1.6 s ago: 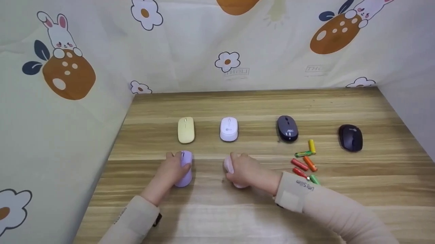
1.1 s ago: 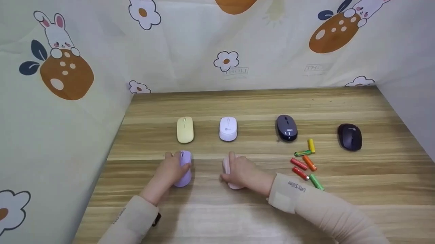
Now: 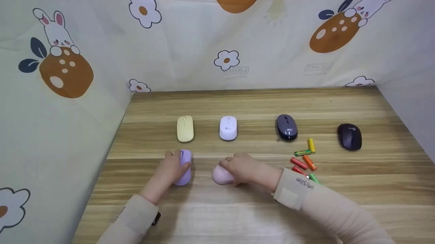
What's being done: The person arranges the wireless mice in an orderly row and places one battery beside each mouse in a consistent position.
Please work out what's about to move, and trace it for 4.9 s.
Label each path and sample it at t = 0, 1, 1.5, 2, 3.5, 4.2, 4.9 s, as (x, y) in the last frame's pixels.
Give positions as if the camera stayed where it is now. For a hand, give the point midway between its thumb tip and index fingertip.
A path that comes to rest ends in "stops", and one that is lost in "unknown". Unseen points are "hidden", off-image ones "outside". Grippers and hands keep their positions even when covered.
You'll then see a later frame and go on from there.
right hand: (224, 177) (223, 173) (221, 182) (222, 183) (351, 125) (339, 130) unknown

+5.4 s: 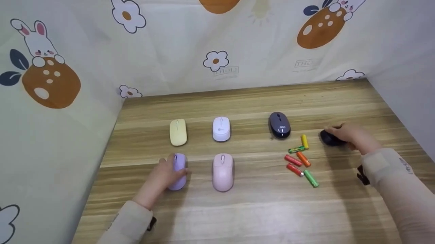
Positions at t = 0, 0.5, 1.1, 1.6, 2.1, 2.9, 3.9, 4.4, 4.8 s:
black wireless mouse: (334, 136) (334, 135) (335, 137) (333, 136) (325, 133) (274, 170) stops
right hand: (331, 129) (330, 131) (326, 132) (322, 133) (314, 128) (264, 166) (264, 162) (302, 115) (341, 123)

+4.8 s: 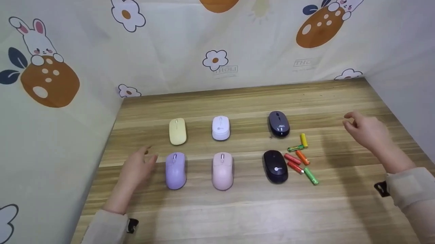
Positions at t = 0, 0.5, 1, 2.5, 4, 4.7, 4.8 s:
red battery: (293, 159) (293, 159) (293, 159) (259, 126) (157, 135) stops
left hand: (151, 152) (181, 147) (272, 146) (254, 130) (156, 138) stops
right hand: (340, 121) (317, 161) (316, 160) (324, 144) (320, 136) stops

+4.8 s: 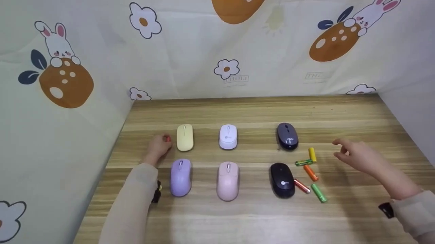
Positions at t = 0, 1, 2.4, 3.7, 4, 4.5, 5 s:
red battery with silver tip: (302, 186) (302, 186) (302, 186) hidden (311, 171) (223, 123) (206, 133)
left hand: (166, 141) (155, 145) (286, 166) (306, 191) (303, 175) (223, 130) (205, 137)

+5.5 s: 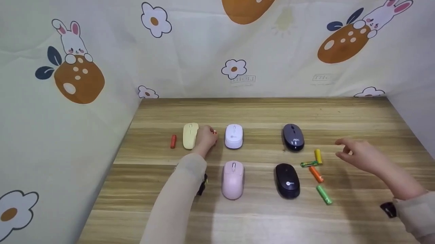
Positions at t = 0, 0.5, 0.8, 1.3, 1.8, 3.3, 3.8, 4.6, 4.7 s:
light green battery: (324, 195) (324, 195) (324, 195) (324, 195) (324, 195) (324, 195) (322, 193) (317, 165) (314, 157)
left hand: (213, 137) (215, 141) (215, 141) (214, 142) (206, 124) (250, 159) (209, 163) (183, 173) (184, 173)
right hand: (333, 152) (334, 152) (333, 153) (334, 152) (336, 152) (323, 180) (314, 193) (311, 170) (307, 161)

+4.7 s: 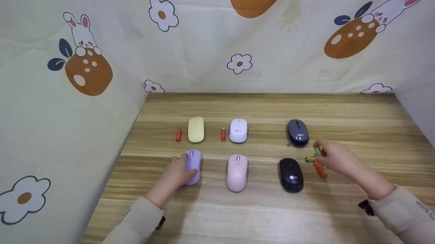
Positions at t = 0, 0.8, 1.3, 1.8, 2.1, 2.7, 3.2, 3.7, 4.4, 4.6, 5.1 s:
light green battery: (318, 152) hidden hidden (278, 133) stops
right hand: (311, 155) (273, 128) (274, 132) (283, 114) (308, 129) (315, 170) (315, 169) (316, 169) (315, 168) (316, 170) (313, 167)

